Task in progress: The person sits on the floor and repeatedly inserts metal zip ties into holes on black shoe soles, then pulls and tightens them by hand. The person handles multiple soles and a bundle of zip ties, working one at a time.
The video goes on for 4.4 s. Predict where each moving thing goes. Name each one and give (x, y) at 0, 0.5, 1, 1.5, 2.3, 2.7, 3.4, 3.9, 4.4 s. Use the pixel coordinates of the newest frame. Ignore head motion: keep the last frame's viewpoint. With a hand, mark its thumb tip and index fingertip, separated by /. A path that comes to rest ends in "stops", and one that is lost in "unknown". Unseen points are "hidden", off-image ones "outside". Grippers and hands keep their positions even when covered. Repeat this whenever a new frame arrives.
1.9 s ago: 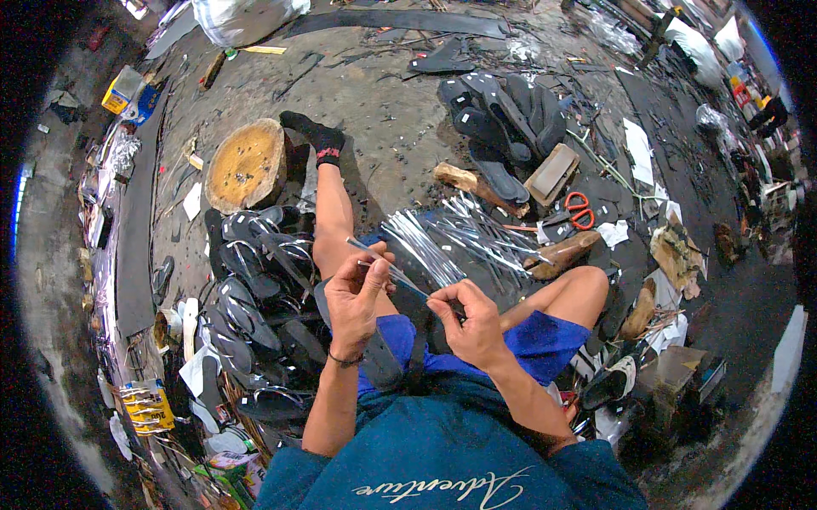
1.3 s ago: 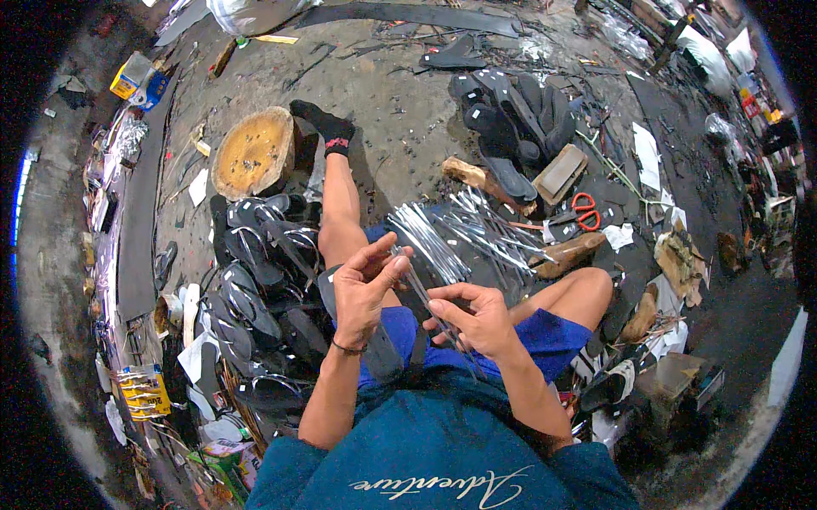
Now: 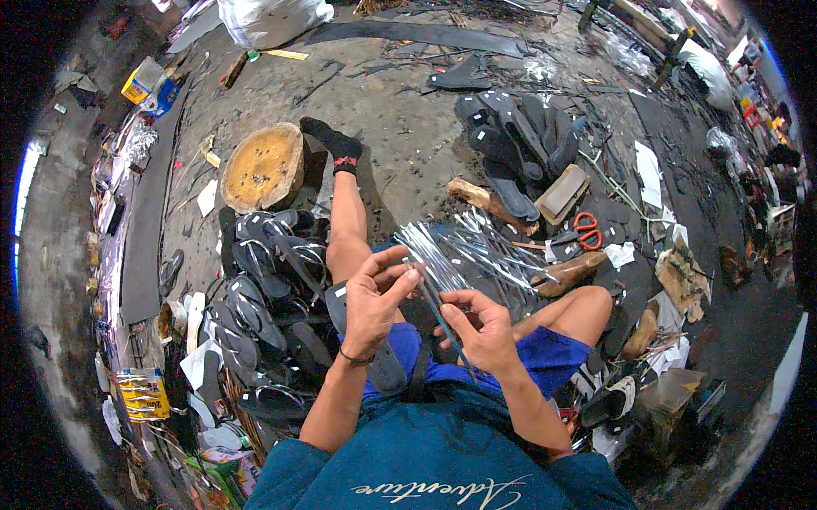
black flip-flop sole: (377, 357) (377, 357) (377, 357) (363, 330) (327, 357) (338, 364) (417, 322) (368, 265) (364, 258)
pair of thin silver straps: (438, 310) (434, 321) (423, 293) (400, 320) (419, 327) (430, 328) (460, 318) (416, 260) (431, 259)
left hand: (411, 272)/(408, 253) (413, 273)/(409, 257) (400, 297)/(391, 278) (372, 328)/(354, 301) (394, 345)/(386, 322) (406, 345)/(401, 317) (429, 359)/(419, 337) (393, 319)/(387, 298) (407, 318)/(392, 288)
right hand: (447, 308)/(442, 298) (436, 313)/(430, 304) (428, 299)/(430, 285) (391, 319)/(396, 313) (423, 327)/(425, 324) (428, 333)/(435, 333) (468, 316)/(471, 313) (443, 327)/(445, 321) (425, 306)/(432, 302)

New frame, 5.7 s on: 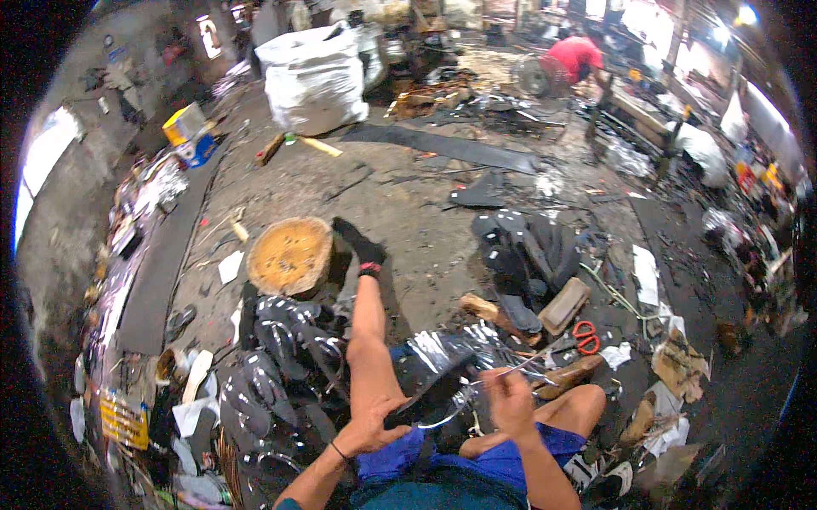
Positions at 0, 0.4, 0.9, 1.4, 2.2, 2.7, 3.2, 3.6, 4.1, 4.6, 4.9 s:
black flip-flop sole: (434, 393) (410, 430) (408, 427) (414, 434) (424, 418) (425, 400) (440, 404) (425, 380) (267, 375) (273, 388) (273, 388)
black flip-flop sole: (518, 311) (518, 311) (518, 311) (518, 311) (518, 311) (518, 311) (518, 311) (518, 311) (513, 304) (383, 425) (381, 423)
pair of thin silver straps: (466, 395) (430, 439) (431, 436) (429, 449) (442, 414) (450, 390) (451, 384) (424, 359) (266, 368) (269, 378) (269, 378)
left hand: (409, 426)/(404, 398) (410, 419)/(408, 413) (410, 423)/(408, 417) (415, 434)/(412, 415) (422, 433)/(414, 401) (420, 435)/(409, 407) (429, 431)/(435, 421) (427, 389)/(418, 374) (290, 378)/(260, 355) (371, 406)/(340, 381) (371, 410)/(340, 385)
right hand: (489, 379)/(489, 373) (434, 425)/(433, 418) (438, 417)/(441, 401) (434, 432)/(438, 427) (438, 416)/(442, 414) (439, 369)/(453, 352) (431, 362)/(439, 353) (446, 399)/(439, 393) (508, 319)/(524, 303) (471, 369)/(475, 361) (455, 373)/(461, 369)

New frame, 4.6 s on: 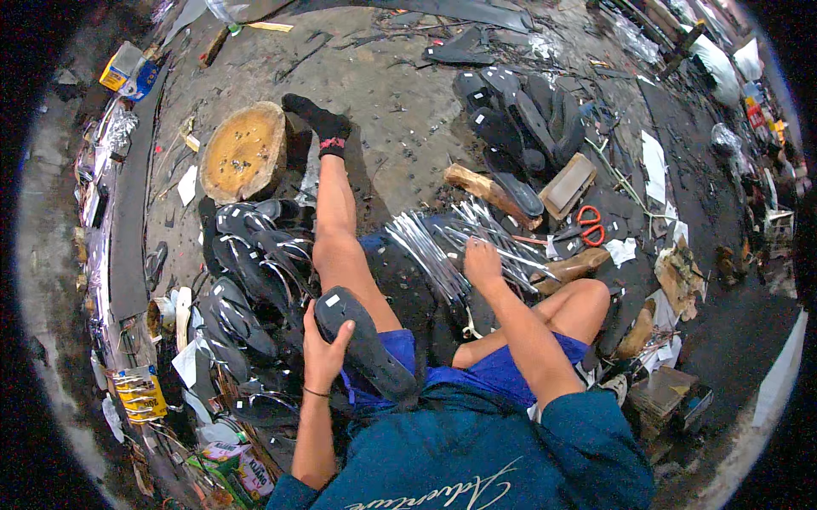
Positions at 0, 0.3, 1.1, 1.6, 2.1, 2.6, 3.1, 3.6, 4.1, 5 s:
black flip-flop sole: (365, 344) (363, 342) (376, 362) (376, 362) (376, 362) (370, 348) (386, 348) (387, 346) (404, 344) (427, 322)
pair of thin silver straps: hidden (438, 258) (428, 293) (429, 323) (422, 307) (417, 320) (420, 349) (405, 348) (415, 349) (448, 314)
left hand: (348, 321)/(311, 295) (350, 326)/(310, 302) (396, 246)/(397, 230) (380, 267)/(378, 251) (412, 304)/(408, 289) (358, 317)/(321, 296) (388, 359)/(374, 339) (385, 359)/(376, 344) (396, 362)/(392, 343) (428, 361)/(412, 345)
right hand: (462, 256)/(466, 246) (443, 260)/(450, 254) (433, 310)/(429, 306) (439, 333)/(435, 320) (426, 322)/(426, 306) (412, 324)/(415, 314) (402, 350)/(411, 341) (403, 359)/(404, 348) (418, 354)/(419, 346) (459, 326)/(464, 320)

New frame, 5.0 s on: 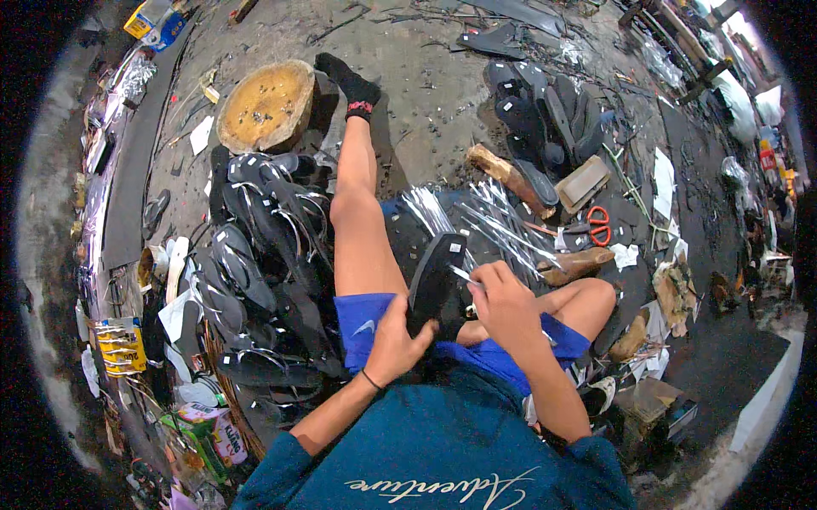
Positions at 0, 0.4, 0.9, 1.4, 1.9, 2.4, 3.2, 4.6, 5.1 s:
black flip-flop sole: (437, 287) (395, 249) (421, 236) (414, 232) (425, 249) (375, 294) (408, 310) hidden hidden
black flip-flop sole: (536, 182) (536, 182) (536, 182) (536, 182) (536, 182) (536, 182) (536, 182) (535, 168) (457, 171)
pair of thin silver straps: (465, 275) (437, 199) (474, 230) (470, 225) (482, 230) (412, 307) (426, 330) hidden hidden
left hand: (437, 324)/(422, 305) (406, 282)/(400, 264) (426, 296)/(414, 264) (418, 289)/(407, 261) (419, 295)/(411, 264) (355, 276)/(345, 262) (409, 316)/(407, 276) unknown
right hand: (474, 289)/(480, 284) (468, 285)/(471, 277) (449, 293)/(457, 286) (438, 293)/(450, 291) (461, 281)/(471, 257) (449, 284)/(450, 275) (431, 311)/(433, 292) (511, 185)/(531, 172) (440, 226)/(467, 202)

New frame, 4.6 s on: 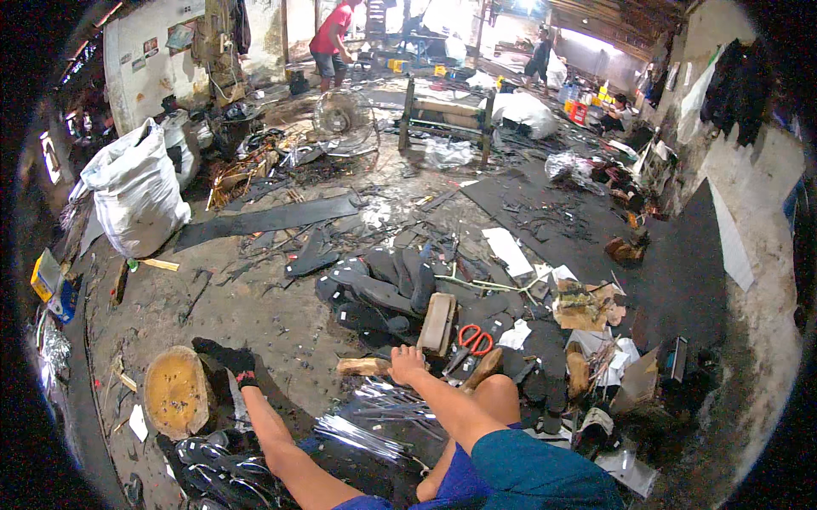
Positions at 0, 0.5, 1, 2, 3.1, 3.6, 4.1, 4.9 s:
black flip-flop sole: (393, 349) (329, 404) (324, 435) (316, 501) outside stops
pair of thin silver straps: hidden hidden hidden (376, 431) (353, 470) stops
right hand: (390, 370)/(399, 349) (352, 441)/(359, 412) (407, 406)/(407, 402) (383, 440)/(390, 437) (376, 471)/(365, 464) (379, 477)/(366, 471) (377, 478)/(367, 471) (352, 478)/(349, 472)

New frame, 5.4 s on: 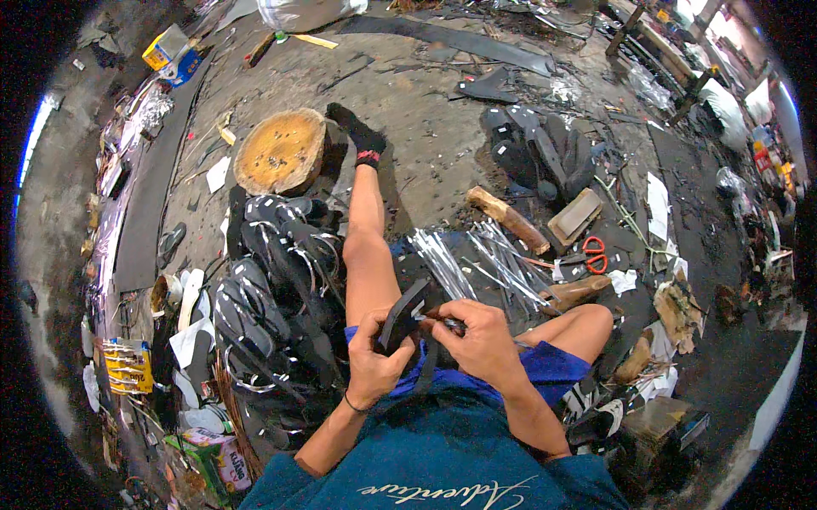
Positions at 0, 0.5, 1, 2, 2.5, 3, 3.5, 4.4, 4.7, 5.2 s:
black flip-flop sole: (403, 321) (395, 310) (416, 313) (422, 316) (427, 305) (401, 285) (434, 248) (450, 210) (435, 242) (439, 251)
pair of thin silver straps: (440, 323) (420, 315) (428, 320) (439, 317) (452, 306) (462, 265) (477, 260) (490, 258) stops
left hand: (408, 335)/(401, 317) (397, 330)/(393, 316) (414, 332)/(410, 310) (421, 337)/(424, 301) (430, 334)/(427, 305) (414, 311)/(414, 299) (433, 303)/(427, 285) (448, 296)/(439, 277) (436, 304)/(429, 288) (430, 299)/(431, 291)
right hand: (431, 323)/(437, 313) (412, 317)/(412, 310) (429, 330)/(428, 319) (436, 324)/(437, 319) (451, 309)/(455, 303) (483, 278)/(487, 271) (446, 297)/(448, 291) (458, 290)/(464, 286) (448, 306)/(457, 301) (452, 300)/(452, 301)

